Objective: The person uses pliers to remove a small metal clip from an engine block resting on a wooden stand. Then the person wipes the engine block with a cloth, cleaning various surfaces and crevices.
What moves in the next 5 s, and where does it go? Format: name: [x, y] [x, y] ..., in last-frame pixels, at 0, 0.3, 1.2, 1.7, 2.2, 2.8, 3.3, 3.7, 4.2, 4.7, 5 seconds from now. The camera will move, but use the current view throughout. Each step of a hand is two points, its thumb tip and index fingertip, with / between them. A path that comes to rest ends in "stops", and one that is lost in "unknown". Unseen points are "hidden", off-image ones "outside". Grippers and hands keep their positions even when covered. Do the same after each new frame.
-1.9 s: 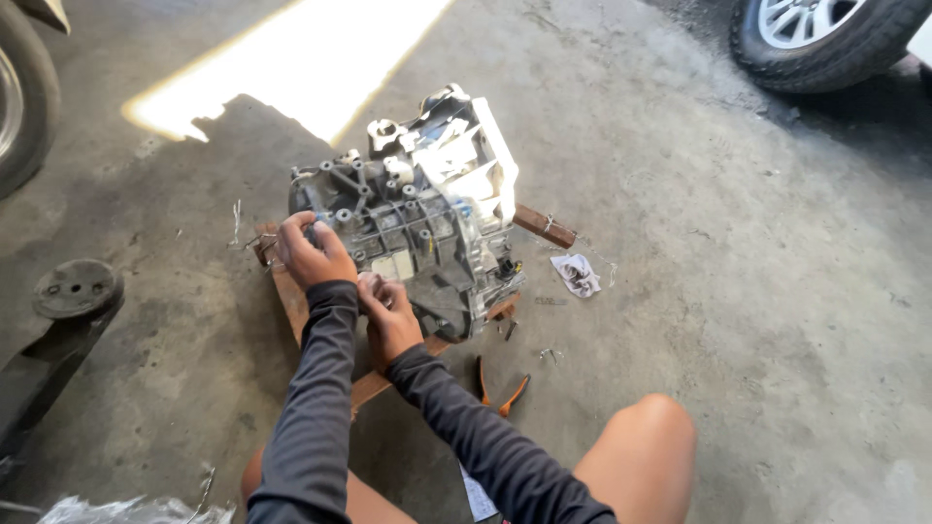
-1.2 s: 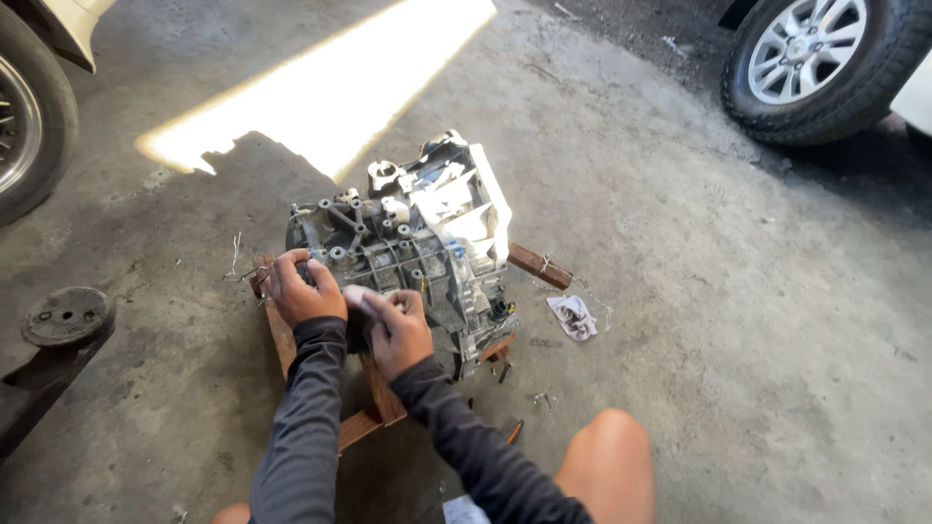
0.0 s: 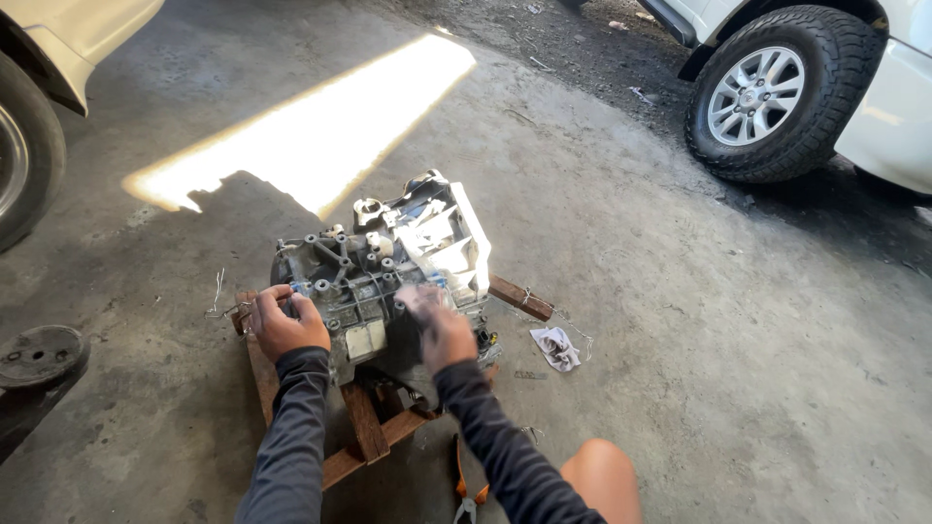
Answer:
dark and pale pink cloth: [417, 309] [412, 368] [406, 330] [443, 307] [515, 282] [498, 315] [510, 290] [473, 306] [475, 308] [474, 308] [469, 314]
right hand: [430, 322]/[425, 307] [425, 352]/[416, 336] [426, 357]/[412, 327] [460, 324]/[453, 300] [520, 291]/[514, 274] [512, 315]/[497, 310] [518, 308]/[511, 288] [481, 306]/[472, 286] [492, 310]/[472, 284] [481, 316]/[465, 288] [478, 314]/[464, 285]

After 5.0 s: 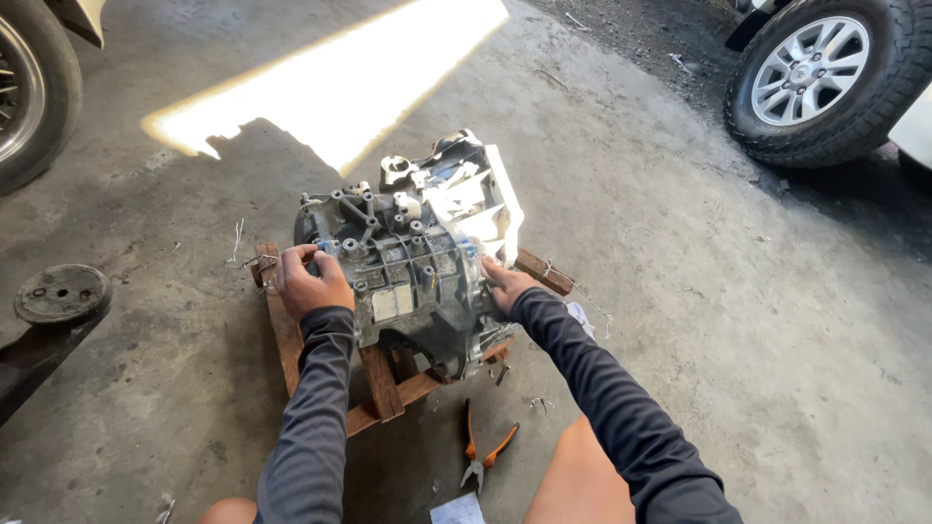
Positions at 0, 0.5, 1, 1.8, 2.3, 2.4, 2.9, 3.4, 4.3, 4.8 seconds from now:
right hand: [501, 285]/[489, 254] [497, 285]/[486, 256] [508, 272]/[491, 253] [495, 271]/[489, 255] [499, 274]/[487, 253] [499, 271]/[487, 253] [491, 273]/[479, 255] [490, 264]/[482, 251] [485, 271]/[478, 258] [500, 284]/[497, 265]

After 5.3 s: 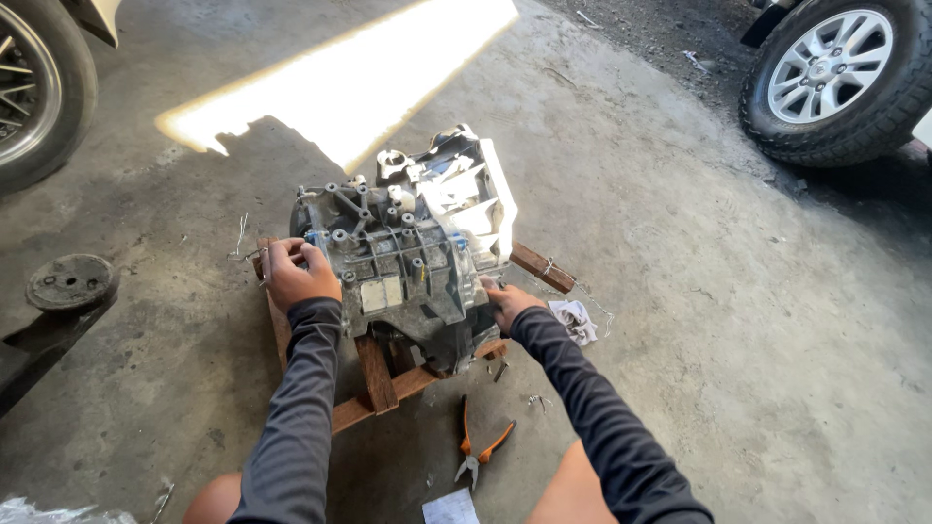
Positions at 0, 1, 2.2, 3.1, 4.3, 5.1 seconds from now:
dark and pale pink cloth: [488, 303] [488, 295] [509, 315] [500, 361] [483, 353] [502, 341]
right hand: [497, 314]/[488, 296] [488, 328]/[487, 306] [505, 333]/[514, 307] [509, 361]/[505, 331] [473, 346]/[473, 331] [502, 333]/[503, 334]

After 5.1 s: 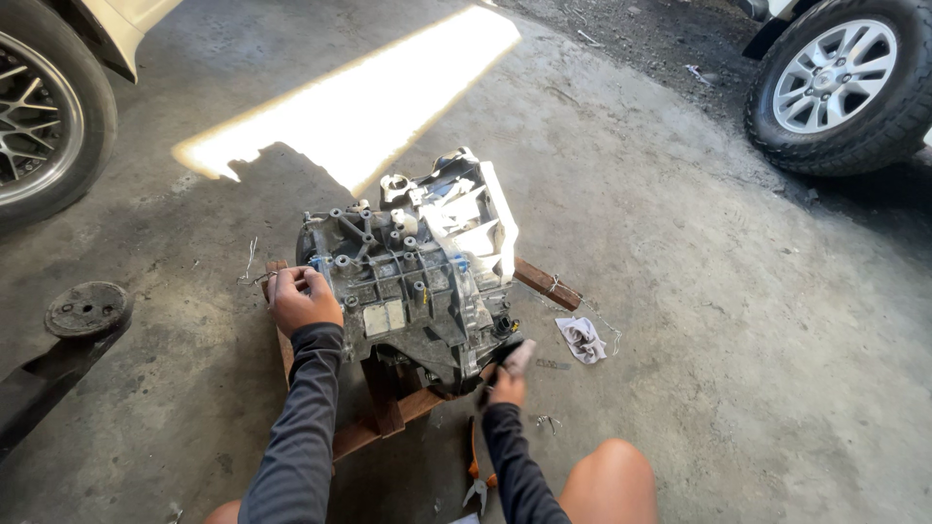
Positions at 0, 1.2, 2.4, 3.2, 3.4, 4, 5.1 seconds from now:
dark and pale pink cloth: [508, 361] [499, 362] [496, 372] [498, 367] [530, 381] [498, 368] [505, 372]
right hand: [508, 353]/[510, 354] [474, 334]/[474, 342] [487, 349]/[477, 358] [489, 360]/[495, 353] [498, 364]/[504, 357] [484, 360]/[485, 354] [484, 359]/[495, 350]

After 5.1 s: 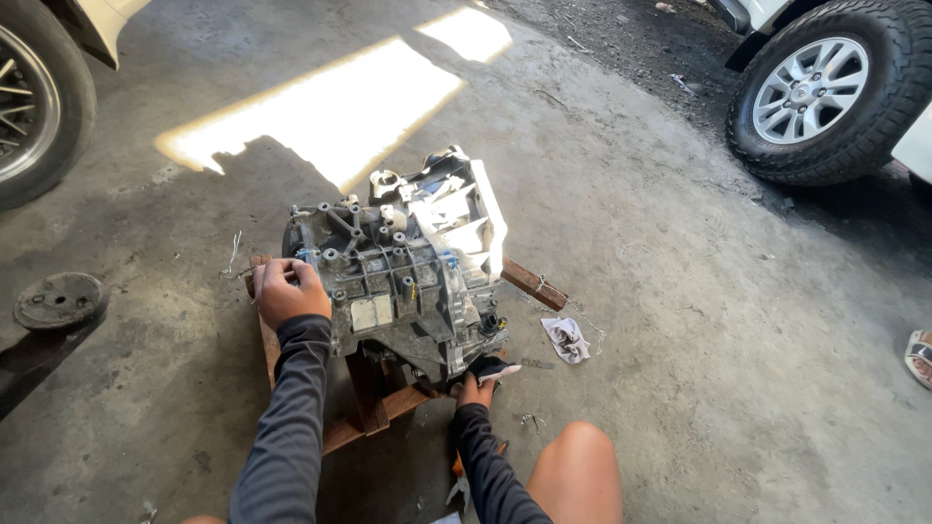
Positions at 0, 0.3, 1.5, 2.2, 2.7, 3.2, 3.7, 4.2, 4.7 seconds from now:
dark and pale pink cloth: [491, 370] [486, 368] [483, 372] [489, 366] [485, 358] [490, 374] [450, 404] [578, 340] [514, 268]
left hand: [297, 262]/[298, 269] [297, 261]/[298, 268] [294, 263]/[294, 269] [292, 263]/[293, 268] [292, 262]/[294, 269] [302, 259]/[302, 265] [309, 269]/[300, 261] [311, 273]/[297, 259] [440, 260]/[423, 225]
right hand: [471, 357]/[481, 349] [469, 366]/[471, 357] [466, 369]/[467, 362] [471, 355]/[467, 360] [475, 369]/[486, 346] [501, 371]/[507, 347] [472, 419]/[464, 398] [595, 348]/[582, 320] [518, 268]/[503, 265]

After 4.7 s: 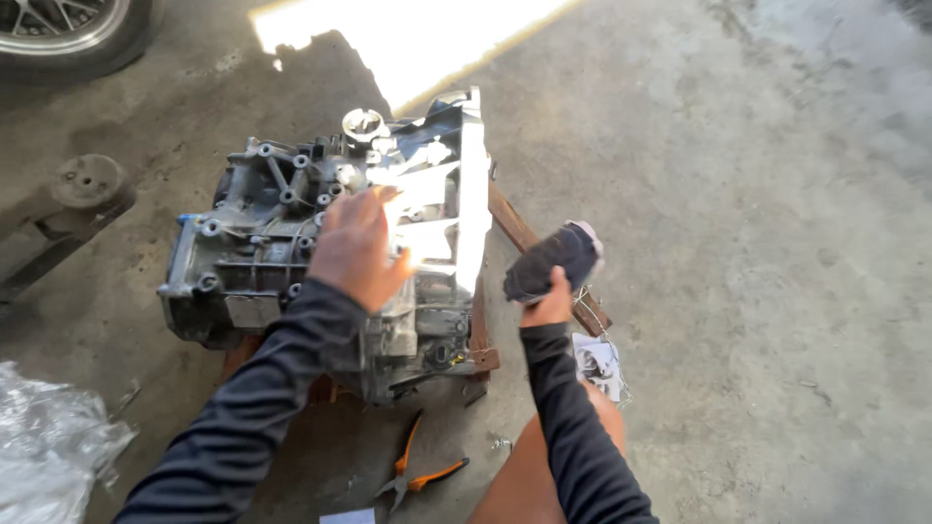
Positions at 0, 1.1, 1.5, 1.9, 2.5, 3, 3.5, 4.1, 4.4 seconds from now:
dark and pale pink cloth: [553, 262] [493, 345] [470, 245] [470, 243] [484, 259] [456, 308] [467, 263] [483, 255] [529, 130]
gray metal engine block: [342, 250] [342, 250] [342, 250] [342, 250] [342, 250] [348, 234] [353, 234] [352, 230] [348, 228]
left hand: [403, 249]/[389, 198] [417, 251]/[408, 212] [413, 247]/[406, 212] [411, 246]/[403, 216] [410, 243]/[402, 221] stops
right hand: [558, 265]/[541, 254] [497, 318]/[491, 306] [462, 205]/[460, 205] [460, 201]/[456, 207] [499, 210]/[489, 214] [451, 273]/[450, 283] [465, 233]/[471, 217] [490, 220]/[484, 211] [545, 144]/[562, 128]

